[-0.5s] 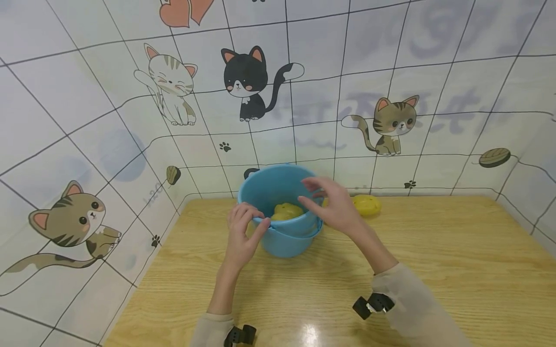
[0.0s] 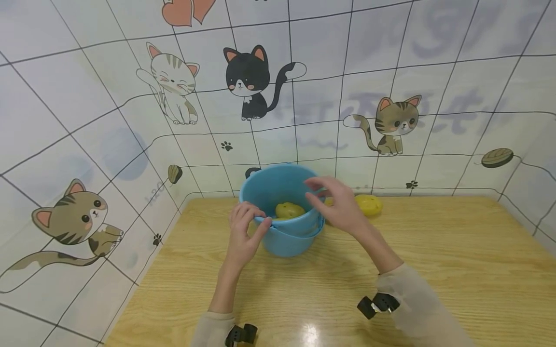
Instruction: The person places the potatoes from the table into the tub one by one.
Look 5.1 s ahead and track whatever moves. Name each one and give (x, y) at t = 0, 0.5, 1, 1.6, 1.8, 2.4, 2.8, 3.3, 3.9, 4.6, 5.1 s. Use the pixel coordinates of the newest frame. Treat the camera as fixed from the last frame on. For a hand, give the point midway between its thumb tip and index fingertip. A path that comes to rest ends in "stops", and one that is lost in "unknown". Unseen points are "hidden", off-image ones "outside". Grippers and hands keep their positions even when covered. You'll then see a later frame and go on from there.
yellow potato: (369, 205) (369, 205) (369, 205) (369, 205) (369, 205) (369, 205) (369, 205) (364, 204) (367, 206) (370, 196) (360, 185)
right hand: (311, 190) (321, 187) (334, 184) (350, 183) (354, 184) (363, 189) (366, 195) (366, 203) (371, 204) (374, 195) (365, 186)

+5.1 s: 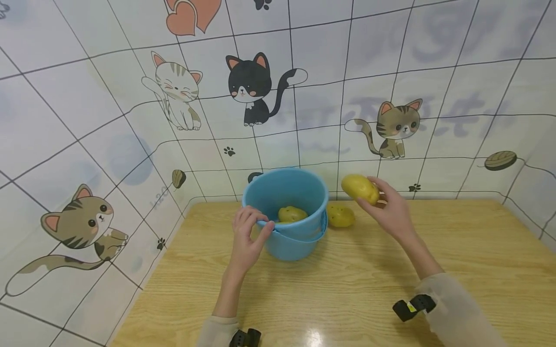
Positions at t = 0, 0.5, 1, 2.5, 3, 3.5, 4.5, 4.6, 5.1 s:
yellow potato: (360, 189) (343, 183) (316, 193) (301, 205) stops
yellow potato: (341, 216) (341, 216) (341, 216) (341, 216) (341, 216) (340, 216) (346, 185) (345, 181) (314, 187)
right hand: (367, 189) (350, 184) (325, 193) (346, 193) (346, 204) (339, 214) (349, 184) (348, 180) (318, 188)

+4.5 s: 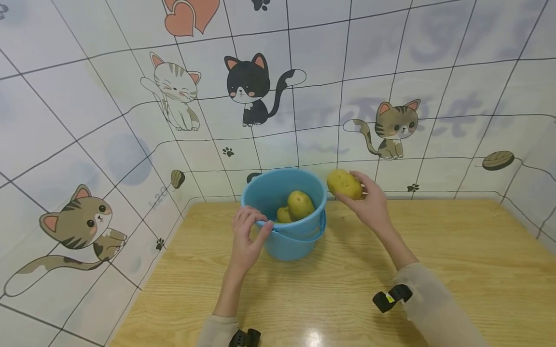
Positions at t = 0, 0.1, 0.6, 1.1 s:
yellow potato: (344, 185) (343, 181) (312, 187) (294, 203)
right hand: (348, 184) (347, 181) (317, 188) (296, 200)

